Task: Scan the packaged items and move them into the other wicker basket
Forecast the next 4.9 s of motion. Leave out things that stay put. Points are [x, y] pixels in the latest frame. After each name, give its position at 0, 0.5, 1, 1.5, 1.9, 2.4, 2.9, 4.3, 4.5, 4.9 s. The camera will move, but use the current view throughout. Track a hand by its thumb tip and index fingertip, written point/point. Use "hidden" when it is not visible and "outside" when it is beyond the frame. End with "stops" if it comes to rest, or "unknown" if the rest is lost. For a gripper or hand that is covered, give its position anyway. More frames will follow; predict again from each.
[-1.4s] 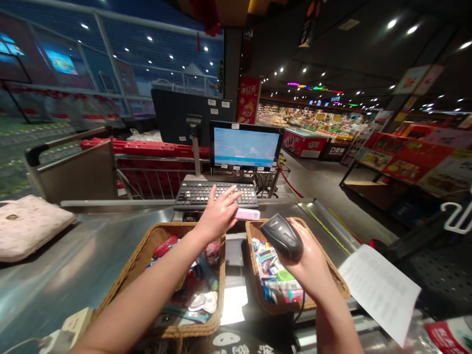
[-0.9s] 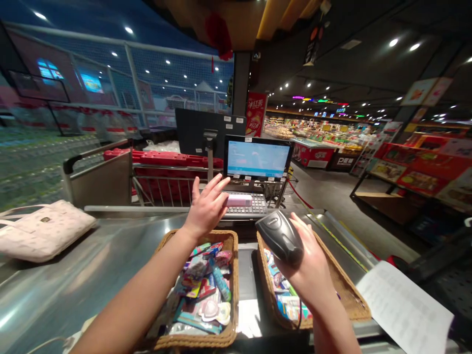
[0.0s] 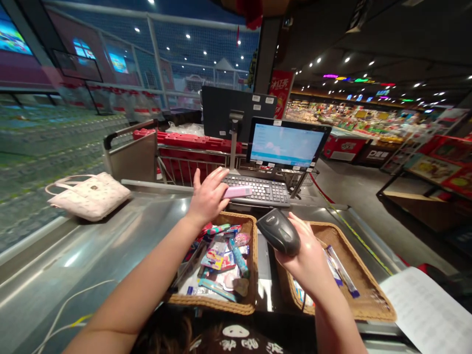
black handheld barcode scanner: [279, 231] [264, 238] [261, 242] [280, 246] [325, 250] [376, 251] [371, 246] [325, 238] [312, 238] [296, 242]
pink oblong case: [237, 192] [223, 228] [227, 269] hidden hidden hidden hidden [228, 279] stops
flat light-blue colorful packet: hidden hidden hidden hidden hidden hidden hidden [290, 208] [281, 204] [265, 201]
left hand: [227, 198]/[230, 192] [213, 232]/[215, 227] [222, 273]/[223, 265] [245, 273]/[237, 268] [285, 257]/[283, 242] [302, 262]/[301, 248] [294, 263]/[298, 250] [276, 207]/[281, 199] [265, 205]/[270, 196] [250, 202]/[253, 193]
right hand: [281, 247]/[274, 227] [263, 254]/[259, 239] [262, 257]/[256, 241] [283, 261]/[276, 244] [325, 263]/[323, 240] [371, 263]/[374, 243] [365, 257]/[368, 238] [328, 253]/[323, 231] [314, 255]/[309, 232] [301, 259]/[292, 234]

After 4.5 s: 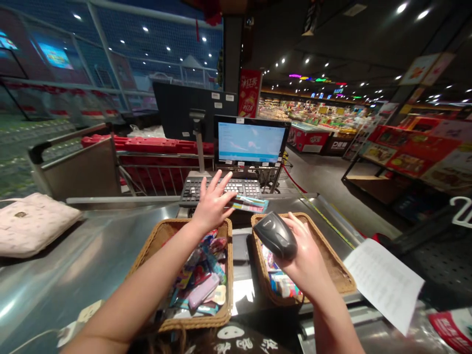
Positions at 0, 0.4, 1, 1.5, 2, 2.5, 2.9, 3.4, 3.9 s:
black handheld barcode scanner: [276, 235] [261, 241] [240, 244] [223, 247] [213, 252] [222, 250] [265, 244] [325, 238] [332, 232]
flat light-blue colorful packet: [249, 204] [233, 202] [206, 209] [180, 227] [155, 261] [164, 272] [168, 268] [173, 264] [173, 264]
left hand: [232, 207]/[236, 197] [216, 207]/[217, 196] [188, 218]/[188, 208] [163, 240]/[161, 230] [147, 275]/[141, 274] [157, 282]/[150, 274] [207, 236]/[206, 231] [288, 253]/[286, 240] [288, 250]/[292, 250]
right hand: [279, 251]/[273, 229] [267, 258]/[257, 234] [246, 261]/[235, 240] [226, 264]/[218, 245] [217, 269]/[207, 250] [227, 267]/[216, 247] [267, 259]/[261, 237] [322, 250]/[324, 227] [328, 244]/[330, 225]

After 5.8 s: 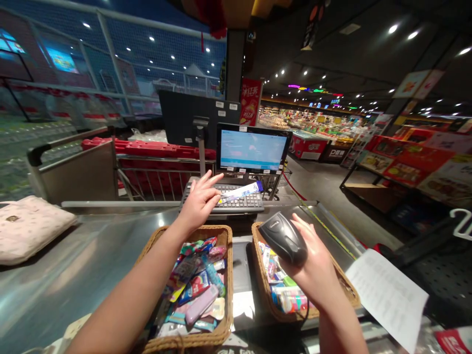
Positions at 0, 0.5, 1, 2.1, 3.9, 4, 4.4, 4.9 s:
black handheld barcode scanner: [283, 238] [271, 245] [245, 252] [195, 282] [341, 247] [344, 249] [344, 250] [340, 245]
white stick packet with blue ends: [240, 192] [228, 199] [200, 215] [157, 285] [200, 269] stops
yellow-orange lollipop: hidden hidden hidden hidden hidden hidden [298, 255] [301, 229]
left hand: [219, 195]/[222, 201] [207, 203]/[210, 210] [177, 223]/[183, 229] [135, 291]/[138, 283] [291, 265]/[294, 267] [290, 263]/[292, 266] [285, 243]/[288, 247] [279, 225]/[278, 230]
right hand: [283, 253]/[278, 230] [273, 260]/[266, 235] [251, 270]/[239, 250] [198, 304]/[191, 277] [339, 261]/[337, 239] [341, 262]/[339, 239] [341, 261]/[339, 239] [337, 257]/[335, 233]

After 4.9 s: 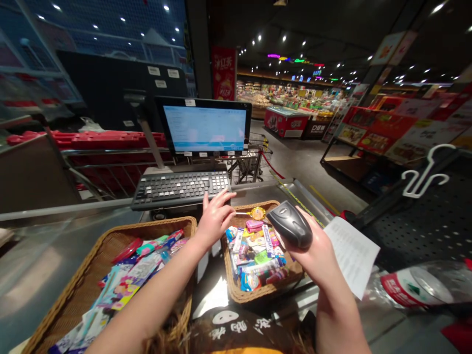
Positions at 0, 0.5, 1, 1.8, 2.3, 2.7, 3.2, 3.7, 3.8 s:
black handheld barcode scanner: [290, 225] [271, 219] [257, 228] [216, 237] [198, 244] [184, 257] [183, 264] [194, 270] [201, 265]
yellow-orange lollipop: [257, 212] [240, 196] [228, 198] [184, 208] [154, 227] [147, 266] [148, 291] hidden hidden
left hand: [233, 212]/[234, 217] [212, 198]/[215, 202] [198, 201]/[201, 205] [147, 218]/[154, 222] [114, 243]/[123, 246] [107, 282]/[115, 285] [116, 305]/[120, 312] [148, 279]/[150, 272] [157, 273]/[160, 265]
right hand: [286, 238]/[286, 214] [271, 235]/[268, 212] [259, 244]/[251, 221] [221, 253]/[209, 232] [204, 263]/[191, 243] [191, 274]/[177, 253] [189, 282]/[178, 262] [204, 287]/[189, 268] [209, 284]/[195, 261]

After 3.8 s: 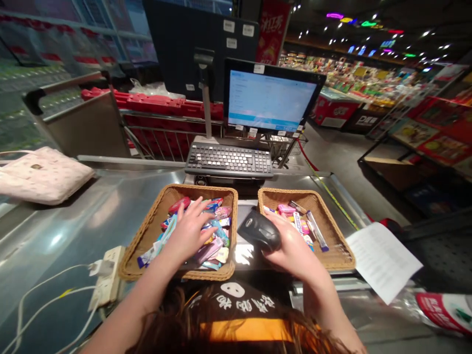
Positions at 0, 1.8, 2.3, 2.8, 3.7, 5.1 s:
black handheld barcode scanner: [260, 230] [342, 210] [348, 210] [353, 210] [337, 207] [236, 207]
white stick packet with blue ends: [299, 226] [299, 226] [299, 226] [293, 213] [277, 175] [189, 172]
left hand: [216, 227]/[216, 221] [275, 231]/[284, 227] [289, 214]/[289, 215] unknown
right hand: [267, 247]/[256, 225] [338, 222]/[341, 201] [343, 221]/[346, 201] [345, 221]/[350, 199] [332, 220]/[335, 196] [240, 223]/[228, 203]

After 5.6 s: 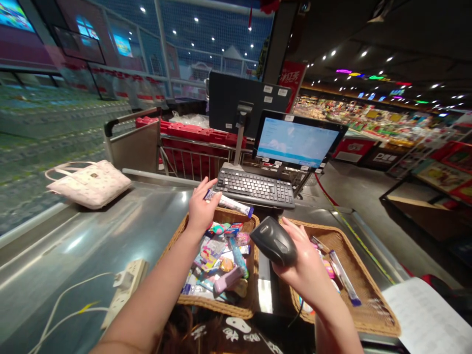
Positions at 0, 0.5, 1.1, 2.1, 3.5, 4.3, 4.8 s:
black handheld barcode scanner: [274, 240] [275, 242] [277, 244] [391, 269] [387, 263] [386, 264] [390, 270]
white stick packet with blue ends: [232, 204] [227, 219] [227, 235] stops
left hand: [219, 193]/[218, 181] [216, 207]/[215, 199] [214, 219]/[209, 209] [307, 302]/[319, 297] [297, 281]/[304, 274] [307, 248]/[307, 247] [310, 247]/[316, 250]
right hand: [275, 258]/[267, 237] [275, 258]/[267, 238] [279, 261]/[271, 239] [384, 284]/[387, 255] [380, 276]/[381, 251] [380, 278]/[384, 251] [386, 284]/[388, 256]

